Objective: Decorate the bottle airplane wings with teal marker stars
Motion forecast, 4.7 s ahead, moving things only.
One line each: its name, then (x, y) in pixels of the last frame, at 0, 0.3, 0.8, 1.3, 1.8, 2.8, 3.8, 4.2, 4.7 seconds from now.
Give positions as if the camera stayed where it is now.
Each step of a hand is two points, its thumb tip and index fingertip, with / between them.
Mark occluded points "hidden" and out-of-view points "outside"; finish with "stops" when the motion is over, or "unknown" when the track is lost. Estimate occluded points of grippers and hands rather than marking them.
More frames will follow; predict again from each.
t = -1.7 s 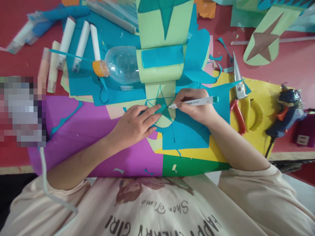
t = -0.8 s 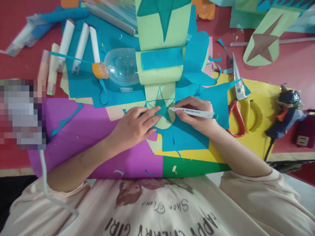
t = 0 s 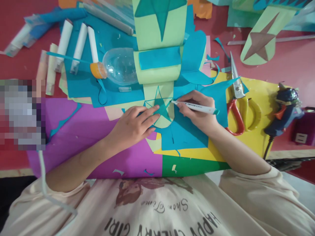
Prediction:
white marker with teal tip: (196, 107) (200, 104) (197, 106) (193, 111) (192, 112) (195, 107) (195, 109) (189, 107) (187, 107)
right hand: (174, 104)/(178, 107) (178, 99)/(181, 103) (176, 102)/(179, 106) (173, 108)/(175, 111) (172, 110)/(173, 112) (175, 102)/(178, 106) (174, 106)/(176, 110) (173, 106)/(169, 103) (173, 106)/(166, 103)

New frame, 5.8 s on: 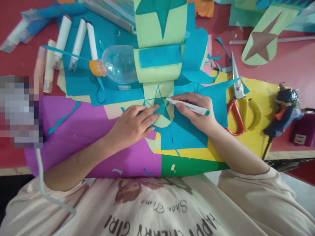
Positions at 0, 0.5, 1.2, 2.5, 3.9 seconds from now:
white marker with teal tip: (188, 106) (198, 104) (192, 110) (190, 107) (192, 107)
right hand: (174, 104)/(168, 103) (184, 100)/(177, 100) (177, 107)/(171, 109) (175, 105)/(171, 104) (177, 104)/(173, 106)

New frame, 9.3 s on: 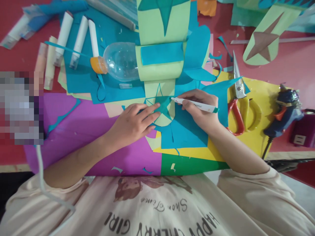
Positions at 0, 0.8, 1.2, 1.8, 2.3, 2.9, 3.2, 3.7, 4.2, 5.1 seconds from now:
white marker with teal tip: (195, 104) (186, 96) (184, 93) (182, 94) (181, 98) (184, 93) (182, 95) stops
right hand: (181, 101)/(176, 102) (169, 95)/(170, 92) (169, 90)/(168, 91) (168, 93)/(168, 92) (165, 96)/(165, 98) (169, 90)/(168, 92) (168, 94)/(167, 94) (168, 94)/(167, 97) (168, 95)/(166, 97) (169, 93)/(168, 95)

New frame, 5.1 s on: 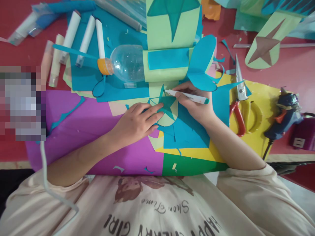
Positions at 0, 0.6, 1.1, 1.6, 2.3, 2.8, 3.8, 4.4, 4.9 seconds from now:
white marker with teal tip: (187, 96) (188, 100) (188, 98) (188, 99) (189, 99) (190, 98) (191, 102) (174, 106) (174, 106)
right hand: (173, 93)/(172, 95) (172, 98)/(170, 99) (173, 94)/(172, 96) (172, 97)/(171, 99) (174, 96)/(172, 99) (175, 94)/(173, 98) (177, 99)/(171, 99) (164, 108)/(158, 104) (163, 108)/(157, 105)

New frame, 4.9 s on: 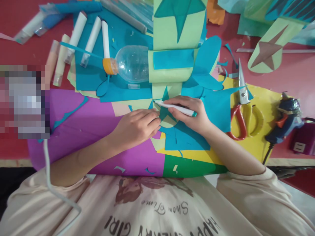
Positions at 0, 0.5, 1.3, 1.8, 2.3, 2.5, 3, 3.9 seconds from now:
white marker with teal tip: (177, 108) (178, 109) (179, 108) (180, 108) (181, 109) (181, 109) (181, 107) (183, 107)
right hand: (167, 109)/(160, 106) (168, 109)/(162, 106) (169, 108)/(163, 106) (170, 107)/(165, 105) (171, 107)/(165, 107) (171, 108)/(165, 109) (172, 105)/(167, 105) (174, 104)/(168, 105)

